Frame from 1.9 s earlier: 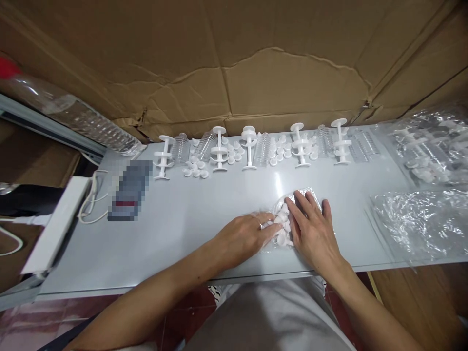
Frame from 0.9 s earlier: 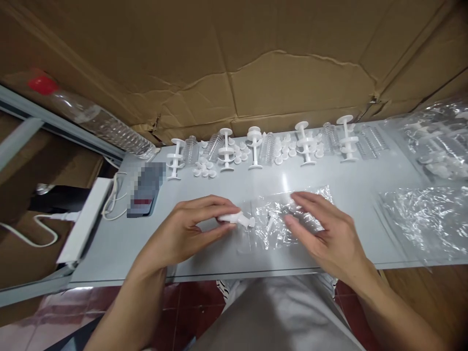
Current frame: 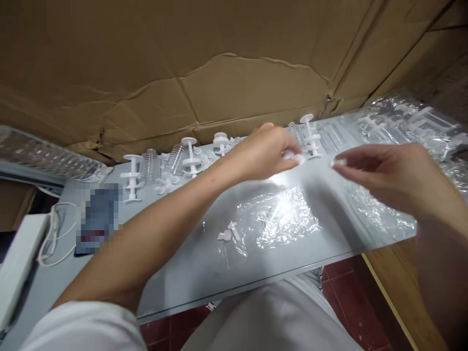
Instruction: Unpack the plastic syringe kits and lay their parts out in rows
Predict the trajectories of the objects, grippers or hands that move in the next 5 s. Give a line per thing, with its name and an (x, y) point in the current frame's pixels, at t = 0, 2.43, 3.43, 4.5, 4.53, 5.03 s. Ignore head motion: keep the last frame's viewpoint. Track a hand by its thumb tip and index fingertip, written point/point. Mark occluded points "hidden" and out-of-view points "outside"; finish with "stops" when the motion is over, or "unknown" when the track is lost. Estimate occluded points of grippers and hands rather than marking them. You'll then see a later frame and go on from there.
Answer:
bunch of white nozzle tips: (294, 157) (340, 142) hidden hidden hidden hidden
small white nozzle tips: (230, 233) (230, 233) (230, 233) (274, 231) (287, 220) (359, 135)
right hand: (328, 174)/(331, 171) (348, 146)/(341, 140) (282, 223)/(274, 212) (280, 250)/(265, 221) (295, 235)/(283, 207) (355, 138)/(354, 149)

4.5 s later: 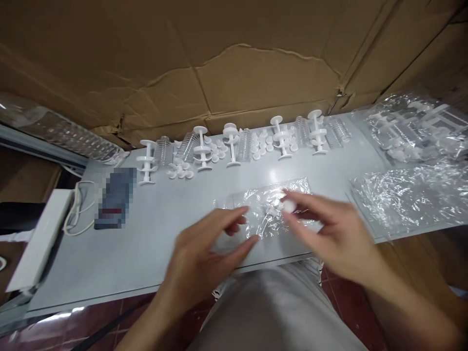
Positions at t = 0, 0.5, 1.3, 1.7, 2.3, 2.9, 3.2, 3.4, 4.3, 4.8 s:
clear plastic bag: (267, 207) (267, 207) (267, 207) (276, 208) (275, 208) (275, 208) (275, 208) (275, 208) (273, 207) (287, 205)
small white nozzle tips: (288, 206) (365, 130) hidden hidden hidden hidden hidden hidden hidden hidden
white nozzle tip: hidden (242, 216) (242, 216) (246, 212) (286, 204) (354, 141) (352, 143) hidden hidden hidden
left hand: (243, 232)/(244, 213) (226, 226)/(228, 223) (232, 225)/(235, 219) (242, 220)/(245, 207) (268, 221)/(263, 203) (219, 211)/(217, 200) (220, 213)/(220, 207) (225, 215)/(228, 214) (243, 220)/(249, 216) (267, 223)/(273, 210)
right hand: (294, 216)/(284, 189) (361, 132)/(359, 144) (350, 148)/(351, 141) (276, 212)/(272, 199) (295, 206)/(287, 198) (364, 117)/(366, 132) (368, 103)/(363, 127) (375, 103)/(379, 122) (291, 207)/(279, 194) (280, 210)/(274, 203)

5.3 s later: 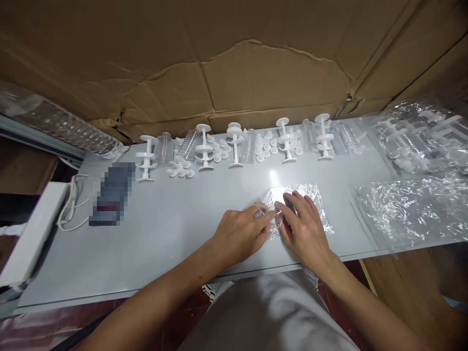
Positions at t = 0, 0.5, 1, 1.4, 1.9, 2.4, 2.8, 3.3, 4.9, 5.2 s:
clear plastic bag: (291, 210) (276, 212) (285, 207) (285, 207) (285, 207) (285, 207) (285, 207) (284, 207) (431, 212) (416, 212)
small white nozzle tips: (273, 214) (236, 222) (272, 202) (350, 158) (370, 147) (362, 147) (355, 153) (355, 153) hidden hidden
left hand: (265, 223)/(274, 213) (232, 230)/(236, 225) (274, 216)/(278, 207) (358, 160)/(348, 150) (370, 144)/(369, 146) (364, 152)/(365, 145) (267, 211)/(274, 202) (259, 245)/(267, 223) (324, 276)/(326, 244) (319, 273)/(320, 243)
right hand: (282, 216)/(277, 204) (282, 211)/(277, 202) (280, 211)/(276, 198) (357, 169)/(353, 161) (378, 144)/(380, 144) (371, 137)/(370, 143) (372, 151)/(374, 147) (368, 148)/(366, 145) (458, 211)/outside (390, 200)/(406, 190)

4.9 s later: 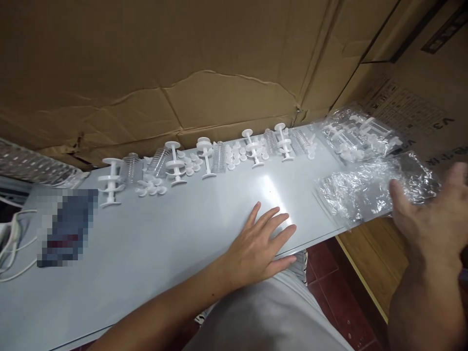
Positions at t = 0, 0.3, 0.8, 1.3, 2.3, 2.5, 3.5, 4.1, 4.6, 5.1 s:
clear plastic bag: (369, 190) (362, 192) (356, 190) hidden hidden hidden hidden hidden hidden hidden
clear plastic bag with white parts: hidden hidden (348, 140) (345, 136) (336, 94) (262, 141) (222, 207) (227, 207) (223, 209) (228, 209)
clear ribbed syringe barrel: hidden hidden hidden hidden (343, 108) (279, 152) (242, 201) (241, 203) (241, 203) (238, 205)
white syringe plunger: hidden hidden hidden hidden (329, 85) (260, 136) (224, 210) (221, 212) (216, 213) (216, 215)
left hand: (295, 260)/(294, 231) (291, 259)/(290, 232) (288, 252)/(286, 228) (288, 250)/(287, 229) (261, 226)/(260, 197) (208, 199)/(209, 178) (194, 227)/(199, 225) (219, 221)/(219, 211) (205, 223)/(205, 222) (219, 219)/(219, 214)
right hand: (383, 186)/(428, 165) (343, 186)/(355, 177) (370, 175)/(379, 164) (334, 151)/(349, 137) (357, 105)/(353, 98) (306, 154)/(294, 154) (242, 213)/(238, 185) (235, 215)/(232, 186) stops

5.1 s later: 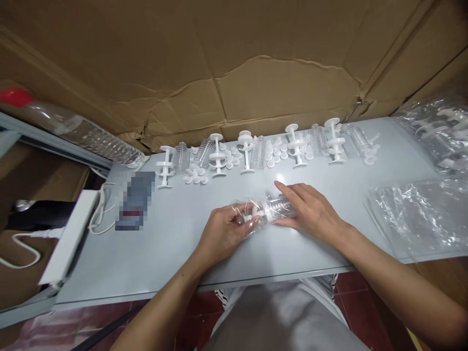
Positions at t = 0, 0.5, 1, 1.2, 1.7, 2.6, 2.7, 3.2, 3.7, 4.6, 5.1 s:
clear plastic bag with white parts: (269, 211) (286, 190) (316, 190) stops
clear ribbed syringe barrel: (279, 208) (229, 209) (234, 247) (253, 255) (238, 247) (255, 263) (251, 272) (250, 275) (216, 281) (164, 254) (139, 240)
white syringe plunger: (254, 214) (205, 220) (204, 251) (223, 258) (207, 251) (222, 263) (215, 274) (211, 280) (175, 288) (130, 281) (104, 277)
white syringe nozzle cap: hidden (253, 199) (268, 233) (277, 253) (268, 242) (282, 260) (282, 268) (283, 269) (259, 272) (246, 254) (206, 221)
left hand: (258, 219)/(257, 212) (206, 222)/(203, 212) (205, 252)/(205, 241) (216, 259)/(224, 249) (204, 253)/(208, 242) (233, 256)/(242, 264) (233, 284)/(234, 261) (230, 295)/(230, 264) (196, 296)/(203, 269) unknown
right hand: (274, 220)/(276, 185) (295, 199)/(300, 182) (305, 252)/(302, 238) (277, 241)/(301, 264) (298, 222)/(323, 251) (289, 248)/(300, 274) (284, 252)/(298, 274) (287, 262)/(297, 282) (260, 272)/(268, 282) (249, 259)/(260, 275) (191, 205)/(200, 207)

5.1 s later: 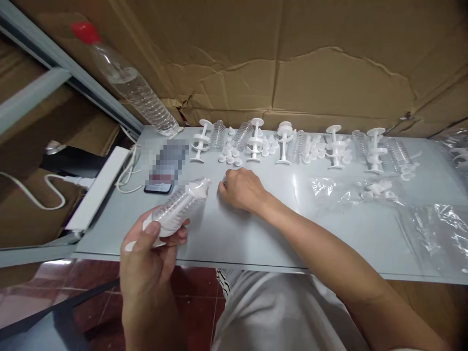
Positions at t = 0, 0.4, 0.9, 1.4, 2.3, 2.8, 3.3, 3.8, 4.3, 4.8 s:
clear ribbed syringe barrel: (183, 203) (216, 218) (270, 239) (276, 237) (245, 237) (165, 191) (193, 181) (206, 184) stops
white syringe plunger: (151, 230) (177, 236) (241, 245) (169, 215) (193, 192) (210, 192) (185, 195) stops
white syringe nozzle cap: (244, 200) (220, 183) (220, 183) (220, 183) (220, 183) (220, 183) (220, 183) (220, 182) (221, 183) (231, 184)
left hand: (163, 219)/(164, 218) (199, 237)/(186, 219) (258, 259)/(253, 233) (179, 219)/(159, 205) (190, 216)/(166, 196) (160, 210)/(142, 202) (196, 196)/(183, 190) (209, 201)/(201, 195) (214, 208)/(191, 194) (316, 228)/(302, 205)
right hand: (223, 183)/(228, 187) (237, 183)/(250, 215) (288, 225)/(278, 240) (299, 227)/(288, 234) (256, 215)/(259, 233) (215, 202)/(226, 198) (202, 213)/(210, 215) (226, 186)/(226, 189) (230, 198)/(227, 193) (354, 217)/(366, 196)

